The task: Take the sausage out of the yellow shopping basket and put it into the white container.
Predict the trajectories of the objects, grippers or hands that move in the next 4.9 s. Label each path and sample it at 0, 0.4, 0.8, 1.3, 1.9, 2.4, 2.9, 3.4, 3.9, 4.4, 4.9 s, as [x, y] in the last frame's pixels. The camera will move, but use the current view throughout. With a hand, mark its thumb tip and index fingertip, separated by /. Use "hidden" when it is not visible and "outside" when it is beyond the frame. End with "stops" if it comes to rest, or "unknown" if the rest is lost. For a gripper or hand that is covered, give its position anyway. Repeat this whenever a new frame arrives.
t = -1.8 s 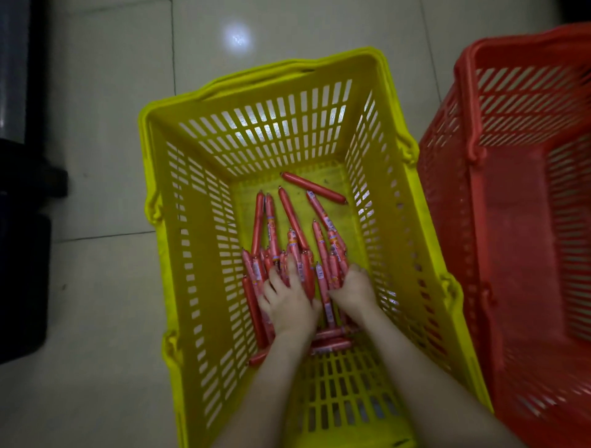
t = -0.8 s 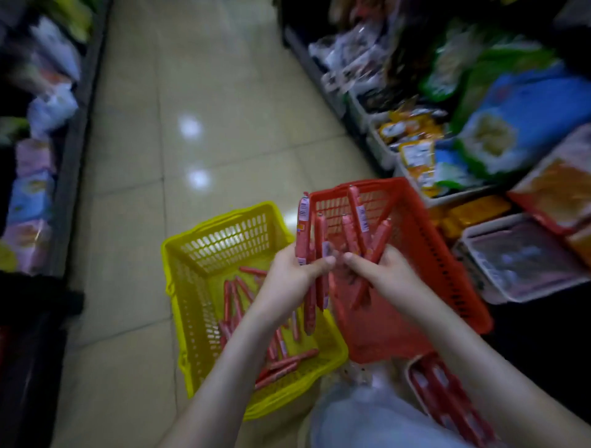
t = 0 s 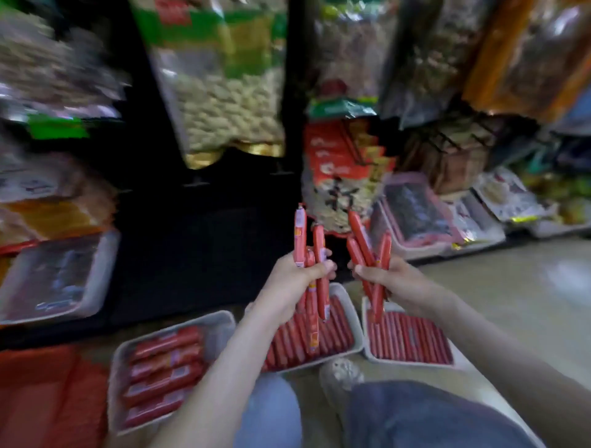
bunch of red sausages: [311, 270] [359, 304] [357, 320] [359, 323] [365, 319] [392, 317] [398, 340] [400, 330] hidden hidden hidden
bunch of red sausages: [369, 260] [409, 298] [388, 305] [391, 304] [392, 287] [392, 287] [392, 287] [392, 287] hidden hidden hidden
left hand: [335, 266]/[336, 258] [371, 299]/[370, 298] [367, 314]/[367, 314] [370, 318]/[368, 318] [375, 312]/[376, 310] [401, 300]/[389, 303] [379, 328]/[375, 310] [378, 332]/[374, 315] [375, 334]/[373, 313] [363, 306]/[361, 289] [199, 297]/[192, 274]
right hand: [361, 273]/[359, 274] [395, 321]/[393, 318] [377, 336]/[377, 328] [381, 329]/[386, 314] [370, 317]/[374, 305] [388, 320]/[381, 325] [391, 348]/[393, 345] [402, 338]/[403, 326] [381, 322]/[384, 307] [373, 308]/[373, 295] [204, 277]/[198, 252]

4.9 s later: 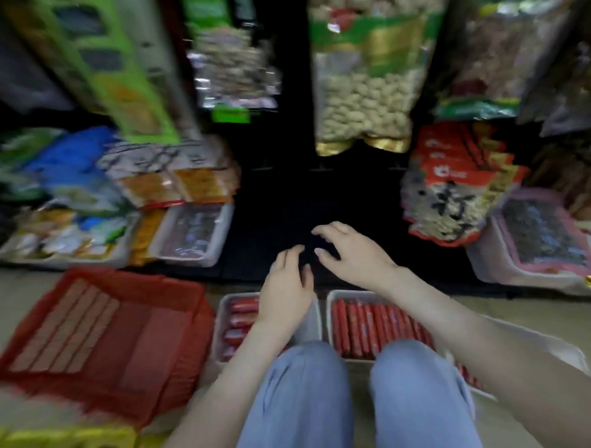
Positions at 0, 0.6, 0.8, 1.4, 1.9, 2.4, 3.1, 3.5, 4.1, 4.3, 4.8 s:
bunch of red sausages: hidden hidden outside outside outside outside outside [102, 268] [481, 304] [471, 320] [465, 331]
bunch of red sausages: hidden hidden hidden outside outside outside outside [111, 251] [563, 321] [546, 336] [520, 347]
left hand: [306, 263]/[301, 243] outside outside outside outside outside outside [162, 257]/[158, 237] [491, 315]/[490, 309] [480, 325]/[476, 321] [469, 338]/[470, 333]
right hand: [315, 246]/[310, 225] outside outside outside outside outside outside [160, 241]/[146, 230] [540, 316]/[541, 316] [520, 335]/[522, 334] [497, 366]/[516, 355]

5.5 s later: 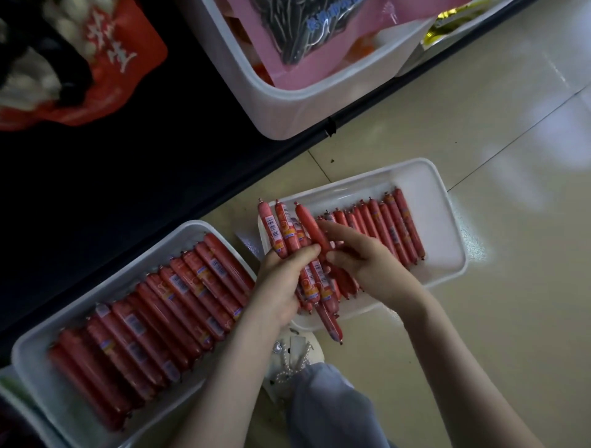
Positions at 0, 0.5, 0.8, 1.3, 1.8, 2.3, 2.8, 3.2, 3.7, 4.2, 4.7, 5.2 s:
bunch of red sausages: [298, 260] [306, 263] [308, 254] [307, 252] [325, 251] [314, 246] [311, 254] [315, 246] [315, 262] stops
left hand: [318, 246]/[317, 239] [326, 247]/[320, 240] [325, 235]/[321, 226] [320, 235]/[311, 228] [324, 229]/[323, 221] [324, 230]/[321, 212] [326, 257]/[322, 245] [331, 271]/[307, 228] [339, 264]/[322, 227] [308, 260]/[292, 226] [318, 266]/[298, 226] [333, 263]/[319, 225]
right hand: [335, 250]/[325, 218] [371, 253]/[366, 224] [326, 267]/[326, 231] [398, 253]/[396, 240] [336, 265]/[336, 225] [353, 266]/[349, 257] [391, 243]/[391, 221] [396, 252]/[413, 225] [378, 247]/[391, 214] [342, 264]/[351, 223] [387, 253]/[375, 204] [409, 253]/[413, 214]

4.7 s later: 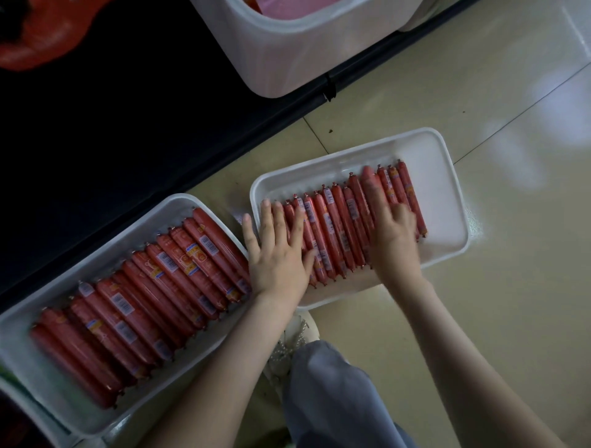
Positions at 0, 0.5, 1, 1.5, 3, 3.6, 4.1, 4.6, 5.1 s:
left hand: [314, 243]/[293, 201] [330, 240]/[315, 200] [176, 291]/[130, 210] unknown
right hand: [386, 230]/[376, 177] [409, 230]/[415, 189] [236, 270]/[210, 170] unknown

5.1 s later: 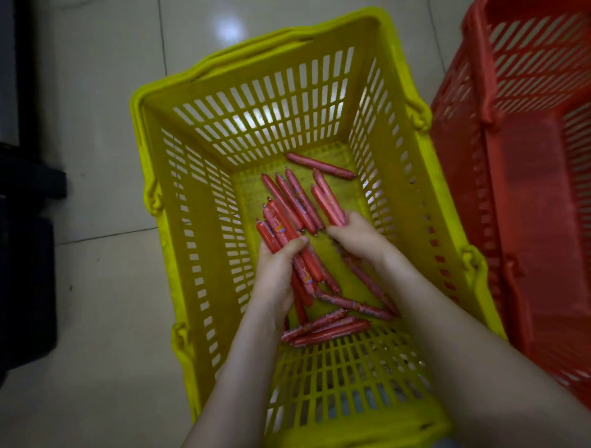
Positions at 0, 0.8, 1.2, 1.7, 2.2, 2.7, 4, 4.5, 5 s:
bunch of red sausages: [292, 249] hidden hidden outside outside outside outside outside outside
pair of red sausages: [331, 205] hidden hidden outside outside outside stops

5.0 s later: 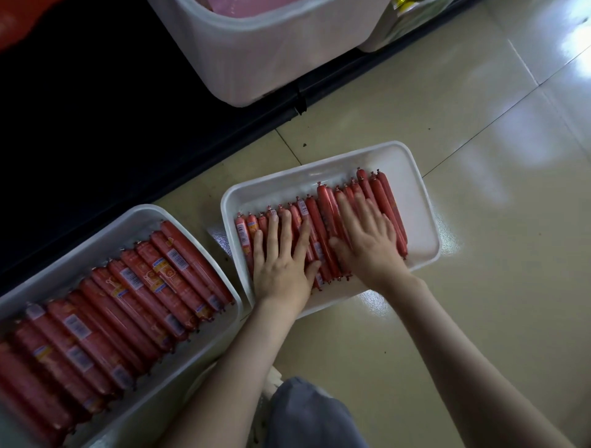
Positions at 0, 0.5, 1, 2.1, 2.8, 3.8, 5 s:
left hand: [316, 253]/[301, 213] [319, 254]/[302, 215] [319, 245]/[303, 213] [270, 241]/[258, 212] unknown
right hand: [336, 235]/[347, 195] [392, 239]/[397, 186] [377, 217]/[377, 184] [334, 218]/[345, 175] unknown

